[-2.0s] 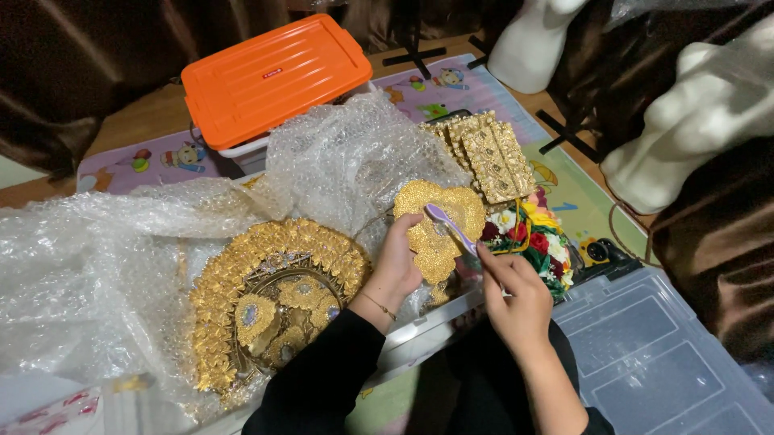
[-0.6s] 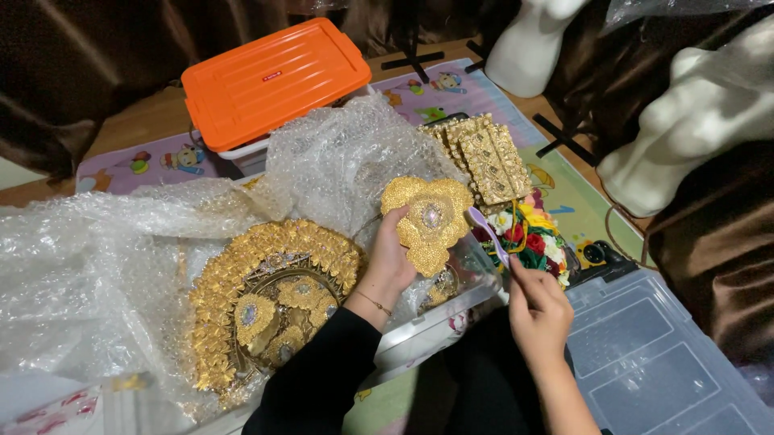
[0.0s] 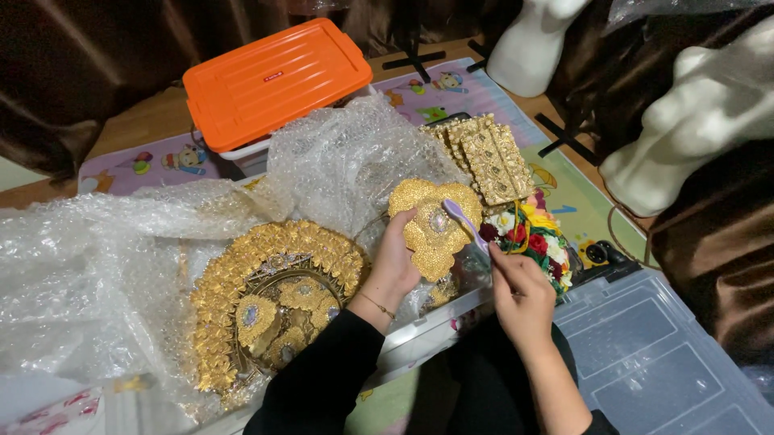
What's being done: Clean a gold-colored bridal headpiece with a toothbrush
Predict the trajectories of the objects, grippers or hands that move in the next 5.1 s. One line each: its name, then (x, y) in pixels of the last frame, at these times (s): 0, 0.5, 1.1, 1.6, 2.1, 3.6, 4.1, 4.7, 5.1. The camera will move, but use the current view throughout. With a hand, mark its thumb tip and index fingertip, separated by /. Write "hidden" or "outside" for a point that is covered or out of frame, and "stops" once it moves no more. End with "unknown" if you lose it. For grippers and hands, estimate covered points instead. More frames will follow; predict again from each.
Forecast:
purple toothbrush: (468, 226) (474, 224) (487, 209) (479, 213) (478, 209) (469, 211) (477, 216) (494, 223) (477, 250)
left hand: (402, 219)/(406, 225) (400, 222)/(407, 225) (412, 216)/(419, 222) (408, 224)/(410, 230) (411, 217)/(404, 224) (428, 209)/(406, 219) (423, 209)/(404, 219) (410, 220)/(410, 225) (413, 211)/(427, 215)
right hand: (495, 264)/(492, 247) (498, 261)/(497, 245) (509, 249)/(507, 232) (502, 249)/(500, 233) (501, 247)/(499, 229) (495, 249)/(493, 230) (502, 257)/(500, 238) (513, 268)/(515, 246) (498, 292)/(497, 272)

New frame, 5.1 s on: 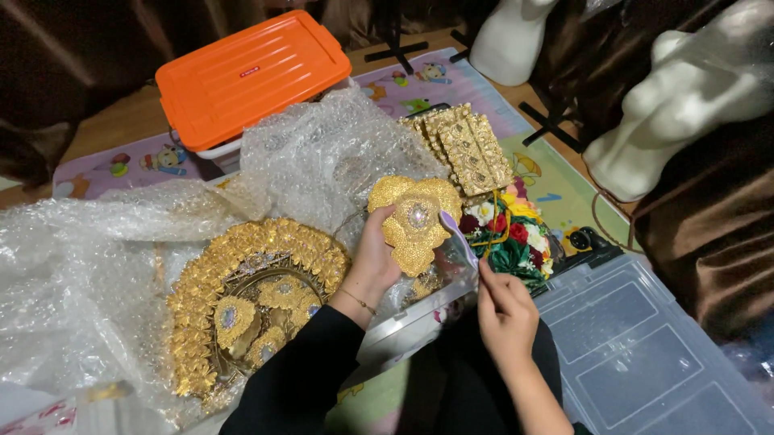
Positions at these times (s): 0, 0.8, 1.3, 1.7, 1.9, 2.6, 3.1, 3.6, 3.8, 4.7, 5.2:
gold flower-shaped headpiece ornament: (415, 220) (417, 216) (417, 216) (413, 217) (410, 216) (409, 211) (405, 209) (409, 214) (408, 213) (415, 212) (373, 226)
purple toothbrush: (462, 242) (449, 262) (447, 262) (460, 252) (456, 251) (444, 261) (443, 270) (419, 253) (419, 253) (409, 229) (362, 241)
left hand: (398, 204)/(412, 207) (402, 204)/(392, 210) (404, 206)/(386, 213) (397, 201)/(412, 205) (394, 201)/(403, 205) (394, 202)/(384, 202) (387, 196)/(397, 200) (391, 203)/(382, 207) (364, 190)/(363, 204) (364, 193)/(377, 208) (312, 215)/(335, 219)
right hand: (484, 283)/(482, 263) (474, 303)/(473, 283) (475, 303)/(471, 283) (482, 293)/(481, 275) (482, 291)/(479, 272) (474, 298)/(469, 278) (473, 304)/(466, 287) (454, 288)/(444, 269) (456, 290)/(444, 270) (440, 264)/(432, 248) (403, 272)/(390, 257)

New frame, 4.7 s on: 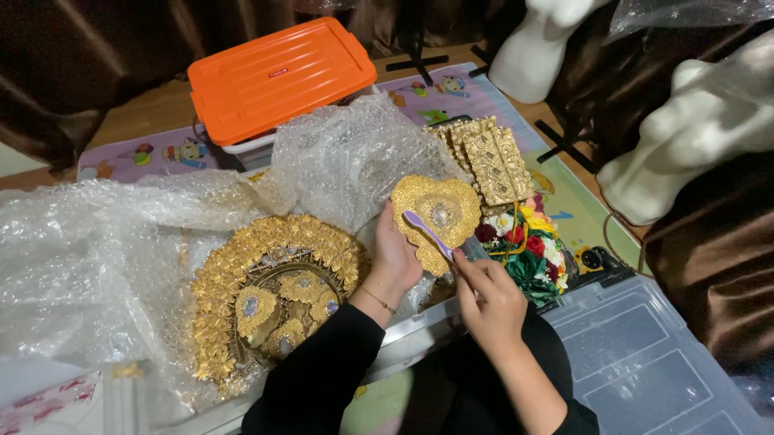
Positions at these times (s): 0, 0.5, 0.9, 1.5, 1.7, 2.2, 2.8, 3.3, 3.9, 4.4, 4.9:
gold flower-shaped headpiece ornament: (435, 219) (396, 229) (351, 239) (316, 262) (306, 271) (314, 267) (316, 264) (317, 259) (334, 265) stops
purple toothbrush: (429, 234) (384, 243) (336, 249) (295, 251) (297, 255) (327, 238) (355, 231) (374, 217) (345, 242) (345, 253) (345, 256)
left hand: (389, 196)/(398, 213) (340, 213)/(358, 220) (290, 234)/(306, 236) (255, 260)/(277, 269) (241, 256)/(267, 268) (249, 263)/(271, 274) (248, 261)/(269, 273) (249, 259)/(269, 261) (295, 311)/(280, 252) (293, 314)/(277, 251) (288, 313)/(276, 251)
right hand: (457, 271)/(451, 254) (422, 276)/(410, 260) (379, 278)/(363, 264) (340, 271)/(324, 262) (344, 278)/(326, 265) (372, 262)/(357, 249) (397, 256)/(385, 244) (401, 247)/(392, 231) (382, 265)/(371, 254) (388, 269)/(374, 257) (386, 271)/(376, 262)

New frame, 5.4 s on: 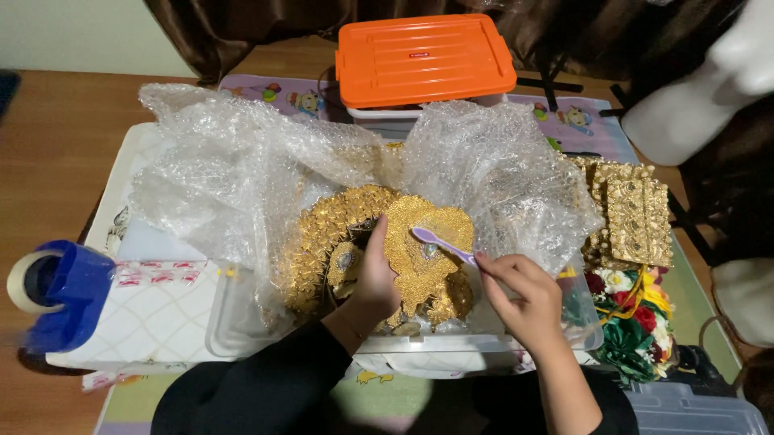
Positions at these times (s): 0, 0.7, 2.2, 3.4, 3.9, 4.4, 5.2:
gold flower-shaped headpiece ornament: (427, 249) (423, 245) (418, 243) (415, 239) (413, 248) (412, 244) (408, 242)
purple toothbrush: (444, 244) (456, 232) (442, 248) (450, 264) (443, 270) (449, 267) (439, 285)
left hand: (379, 280)/(381, 218) (380, 269)/(375, 219) (368, 213)/(369, 223) (362, 212)/(365, 226) (368, 220)/(398, 228) (366, 219)/(377, 237) (356, 215)/(362, 235)
right hand: (481, 275)/(475, 261) (489, 265)/(484, 252) (474, 272)/(468, 265) (483, 284)/(482, 279) (478, 289)/(470, 280) (487, 293)/(480, 280) (472, 298)/(470, 296)

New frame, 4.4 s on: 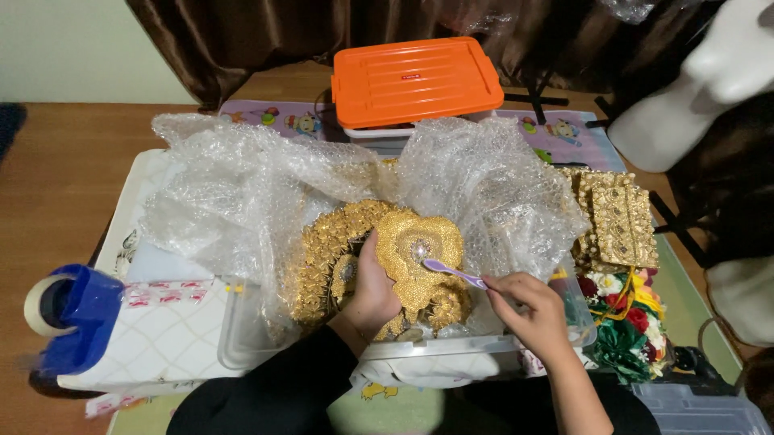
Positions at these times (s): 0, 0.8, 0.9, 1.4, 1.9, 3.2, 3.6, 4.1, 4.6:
purple toothbrush: (455, 273) (445, 291) (454, 275) (453, 276) (428, 290) (450, 290) (454, 264) (416, 241) (408, 234)
left hand: (375, 229)/(384, 247) (367, 225)/(371, 245) (366, 207)/(374, 234) (362, 222)/(361, 235) (377, 212)/(382, 238) (361, 223)/(366, 243) (366, 218)/(370, 240) (358, 227)/(367, 243) (361, 231)/(369, 244)
right hand: (491, 297)/(485, 284) (478, 302)/(475, 300) (487, 295)/(484, 290) (488, 299)/(482, 288) (465, 302)/(461, 297) (483, 303)/(483, 297) (488, 282)/(488, 276) (451, 265)/(448, 257) (439, 261)/(434, 251)

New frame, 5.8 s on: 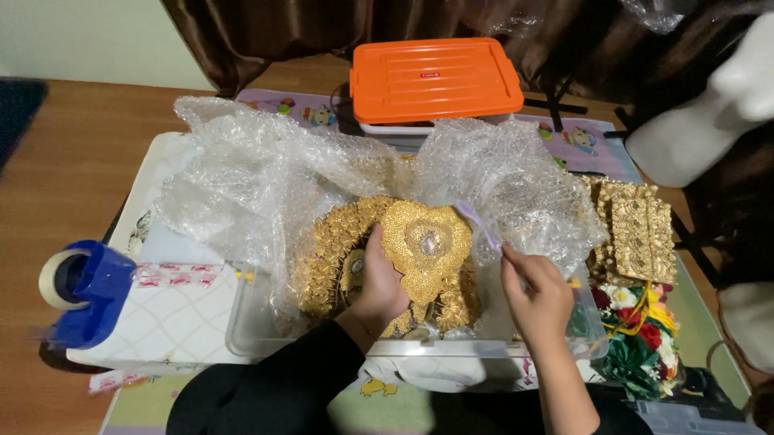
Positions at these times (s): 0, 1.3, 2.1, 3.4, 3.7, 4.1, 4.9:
gold flower-shaped headpiece ornament: (427, 245) (430, 251) (418, 240) (424, 222) (420, 220) (414, 218) (414, 214)
purple toothbrush: (481, 227) (453, 234) (432, 238) (446, 246) (432, 260) (457, 253) (444, 274)
left hand: (374, 226)/(376, 245) (424, 244)/(397, 247) (368, 214)/(380, 227) (376, 200)/(404, 203) (370, 201)/(370, 210) (368, 199)/(402, 190) (364, 198)/(366, 213)
right hand: (503, 264)/(501, 254) (483, 264)/(480, 252) (464, 277)/(458, 260) (478, 286)/(473, 265) (471, 295)/(462, 273) (490, 291)/(485, 269) (485, 303)/(473, 284)

